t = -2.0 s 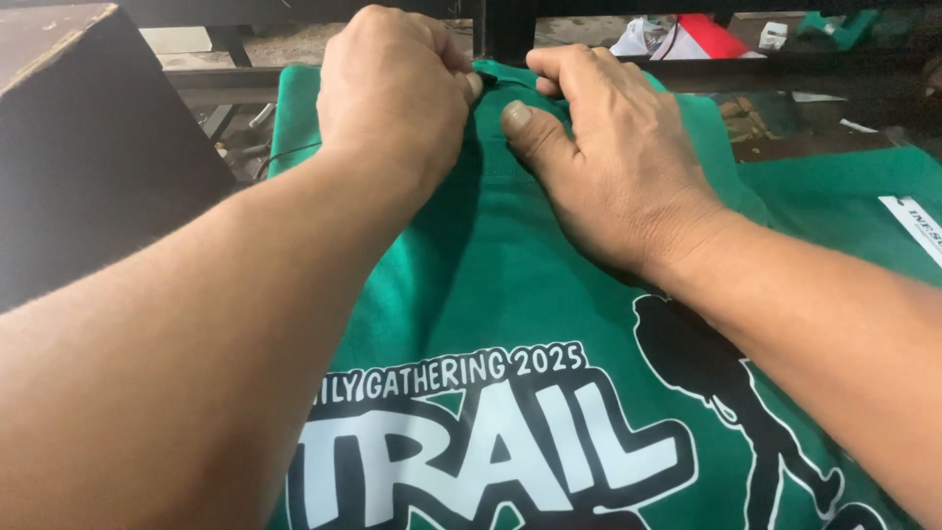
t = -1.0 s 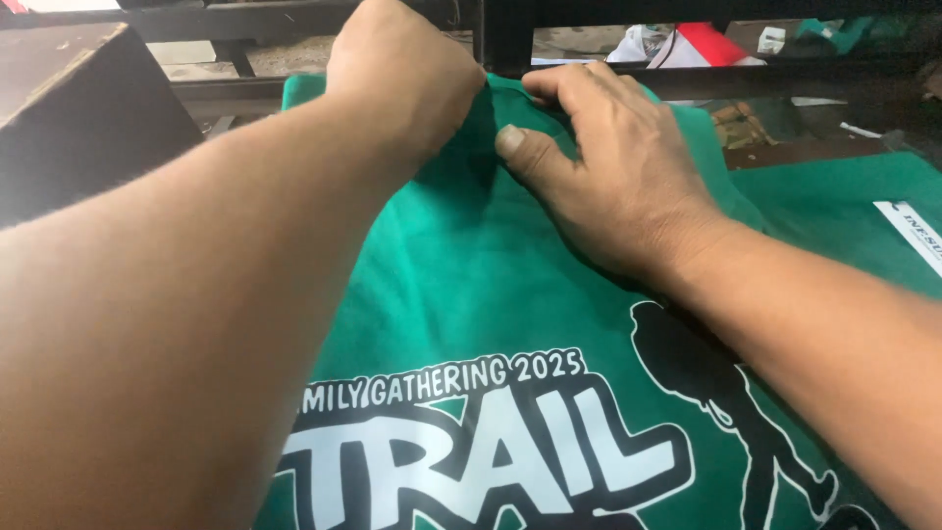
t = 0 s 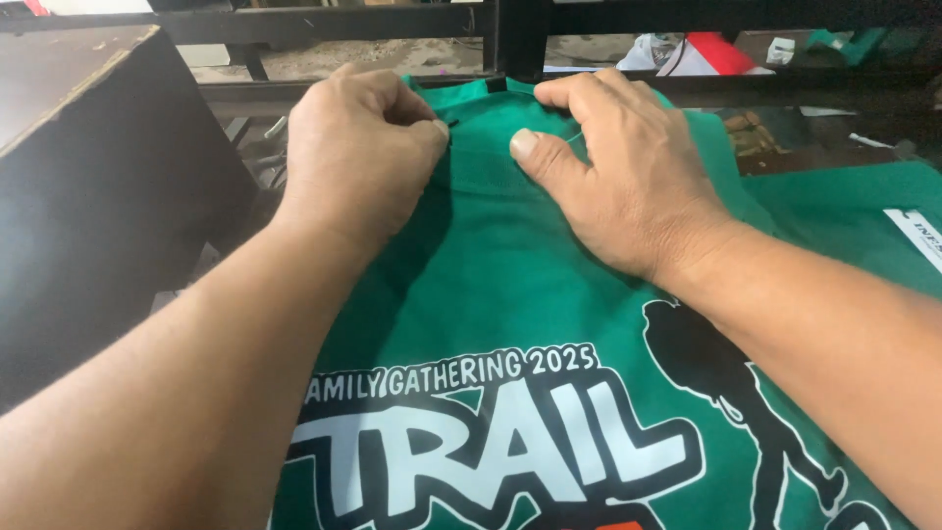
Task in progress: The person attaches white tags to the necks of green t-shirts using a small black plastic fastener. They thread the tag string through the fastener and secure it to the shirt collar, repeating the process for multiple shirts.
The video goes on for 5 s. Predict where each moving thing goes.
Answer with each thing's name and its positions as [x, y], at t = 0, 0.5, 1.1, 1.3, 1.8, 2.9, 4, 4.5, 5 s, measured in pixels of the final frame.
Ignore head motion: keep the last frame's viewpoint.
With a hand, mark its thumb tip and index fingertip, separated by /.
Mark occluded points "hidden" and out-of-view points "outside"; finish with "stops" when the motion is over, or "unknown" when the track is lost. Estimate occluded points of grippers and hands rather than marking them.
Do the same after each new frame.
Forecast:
white tag with black string: [447, 127] [318, 165] [320, 172] [321, 172] [321, 173] [328, 166] [328, 165] [318, 169] [316, 169]
left hand: [426, 132]/[428, 137] [459, 74]/[449, 86] [461, 91]/[456, 106] [461, 92]/[452, 108] [464, 94]/[459, 111] [474, 107]/[472, 108] [486, 91]/[477, 110] [455, 111]/[472, 96] [476, 99]/[469, 113]
right hand: [525, 140]/[543, 99] [518, 138]/[539, 98] [519, 140]/[516, 101] [520, 141]/[516, 99] [521, 140]/[517, 99] [529, 145]/[549, 121] [520, 142]/[513, 99] [522, 143]/[512, 100] [522, 146]/[542, 81]

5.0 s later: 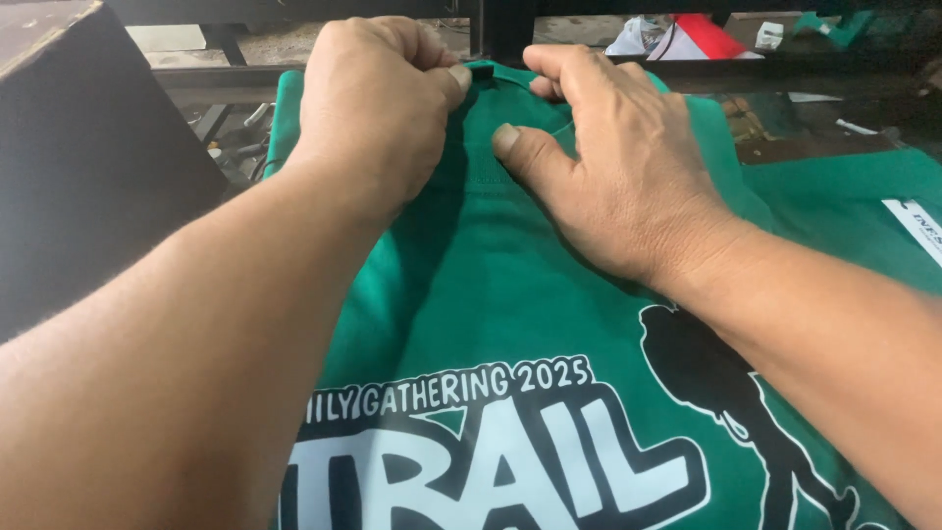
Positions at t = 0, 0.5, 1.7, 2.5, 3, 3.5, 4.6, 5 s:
white tag with black string: [280, 162] [292, 155] [298, 153] [298, 157] [299, 154] [299, 158] [309, 158] [299, 153]
left hand: [457, 82]/[449, 97] [457, 83]/[454, 85] [459, 74]/[449, 100] [463, 70]/[459, 97] [458, 70]/[457, 91] [458, 78]/[455, 93] [440, 76]/[465, 80] [460, 80]/[471, 92]
right hand: [507, 135]/[529, 62] [509, 134]/[524, 67] [506, 132]/[525, 69] [506, 132]/[521, 70] [506, 128]/[522, 71] [507, 132]/[523, 75] [495, 140]/[514, 78] [505, 134]/[516, 78]

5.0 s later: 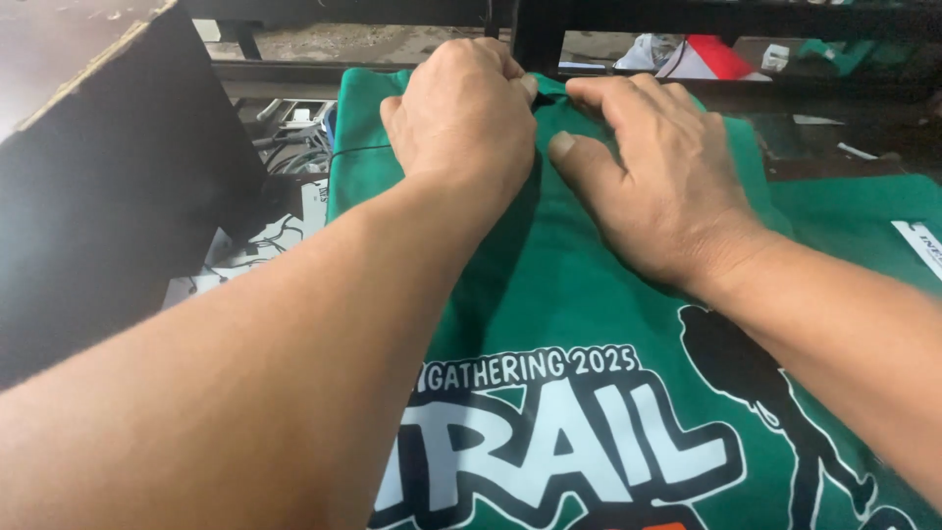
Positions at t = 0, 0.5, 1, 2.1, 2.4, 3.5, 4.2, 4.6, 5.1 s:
white tag with black string: [364, 149] [361, 150] [362, 149] [366, 157] [367, 150] [506, 90] [474, 125] [497, 139] [506, 149]
left hand: [519, 88]/[528, 101] [525, 74]/[519, 101] [531, 90]/[522, 102] [523, 96]/[525, 108] [529, 87]/[527, 104] [535, 111]/[479, 46] [442, 156]/[415, 175] [732, 312]/[717, 183] [798, 393]/[726, 312]
right hand: [566, 140]/[573, 90] [563, 141]/[576, 94] [575, 132]/[579, 84] [546, 86]/[549, 93] [561, 76]/[564, 91] [684, 25]/[671, 33] [841, 106]/[829, 111] [760, 238]/[781, 203] [761, 313]/[745, 271]

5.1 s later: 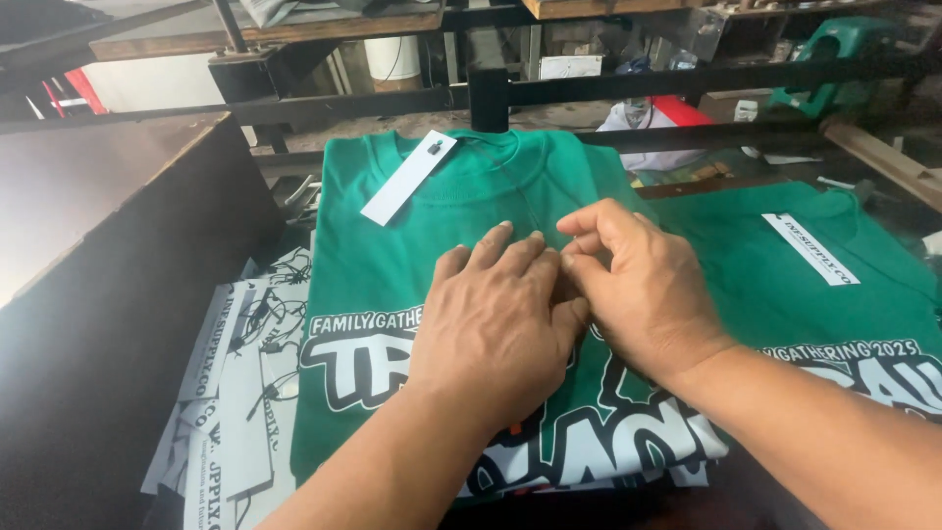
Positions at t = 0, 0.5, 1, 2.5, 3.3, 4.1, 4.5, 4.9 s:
green printed t-shirt: [486, 302] [486, 302] [486, 302] [494, 308] [456, 275] [455, 278] [483, 289] [550, 294]
white tag with black string: [409, 178] [409, 180] [407, 178] [407, 178] [407, 178] [407, 178] [407, 178] [474, 174]
left hand: [582, 297]/[557, 264] [599, 311]/[568, 249] [644, 382]/[587, 310] [540, 294]/[509, 328] [340, 281]/[370, 268] [365, 263]/[390, 262] [487, 262]/[474, 303] [718, 333]/[692, 343]
right hand: [577, 262]/[567, 238] [593, 256]/[585, 210] [616, 255]/[604, 217] [689, 235]/[680, 233] [670, 124]/[622, 144] [506, 116]/[516, 129] [548, 186]/[544, 139] [623, 190]/[617, 137]

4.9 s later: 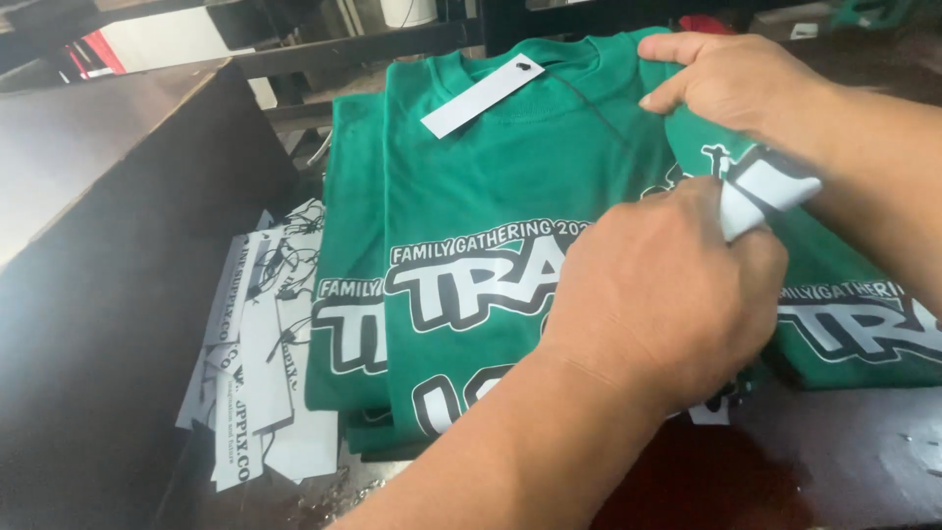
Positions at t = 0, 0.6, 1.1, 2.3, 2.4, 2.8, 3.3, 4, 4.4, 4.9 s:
green printed t-shirt: [567, 228] [730, 207] [795, 228] [923, 226] [921, 230] [909, 235] [924, 241] [797, 184] stops
white tag with black string: [481, 96] [641, 61] [711, 92] [801, 139] [795, 143] [786, 144] [792, 139] stops
left hand: [741, 242]/[714, 259] outside outside outside outside outside outside [505, 162]/[476, 134] [457, 174]/[436, 140] [448, 174]/[433, 150]
right hand: [647, 107]/[642, 46] [822, 76]/[807, 7] [899, 122]/[859, 52] outside outside outside outside [570, 116]/[562, 86] [527, 147]/[522, 110] [533, 150]/[527, 113]

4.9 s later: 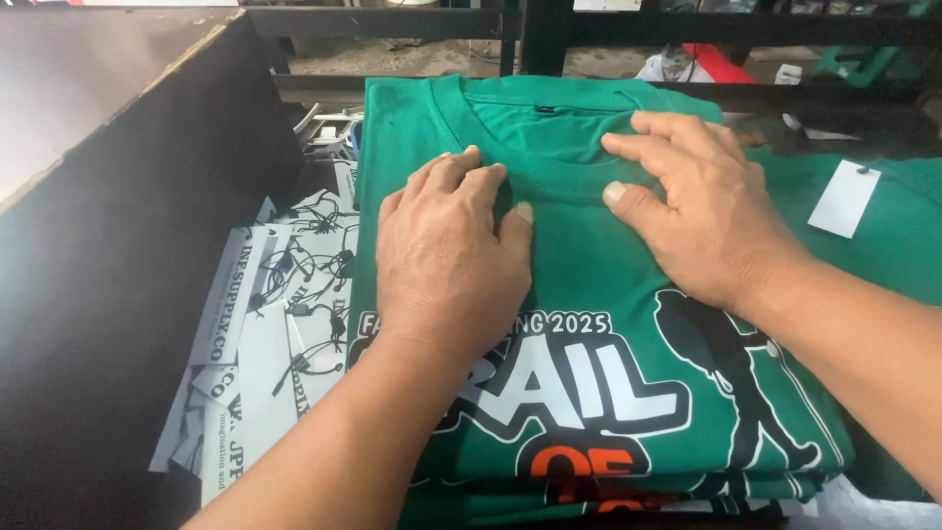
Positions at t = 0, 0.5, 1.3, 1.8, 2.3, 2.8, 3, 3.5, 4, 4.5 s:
white tag with black string: hidden hidden hidden hidden hidden [287, 237] [291, 245] [283, 258] [276, 292] [231, 245]
left hand: [521, 209]/[499, 174] [519, 205]/[501, 168] [273, 286]/[252, 287] [290, 271]/[268, 272] [285, 261]/[259, 258] [287, 238]/[261, 258] [262, 236]/[279, 253] [263, 189]/[261, 214] [249, 221]/[246, 201] [243, 157]/[254, 165]

